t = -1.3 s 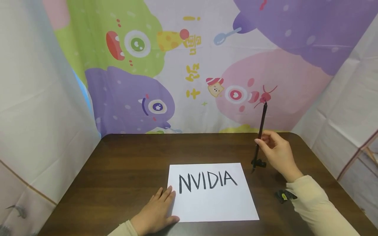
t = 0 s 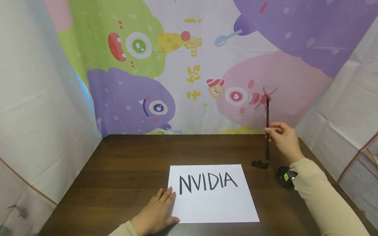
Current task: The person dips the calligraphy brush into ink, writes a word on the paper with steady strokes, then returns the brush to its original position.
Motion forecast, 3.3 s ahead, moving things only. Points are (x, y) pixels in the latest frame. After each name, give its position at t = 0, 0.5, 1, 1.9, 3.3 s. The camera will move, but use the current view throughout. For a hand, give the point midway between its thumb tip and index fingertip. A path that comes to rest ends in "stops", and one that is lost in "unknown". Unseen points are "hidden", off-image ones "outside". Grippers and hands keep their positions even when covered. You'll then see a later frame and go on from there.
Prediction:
dark calligraphy brush: (268, 132) (266, 136) (262, 145) (263, 152) (262, 157)
right hand: (261, 127) (259, 131) (256, 138) (257, 145) (256, 150)

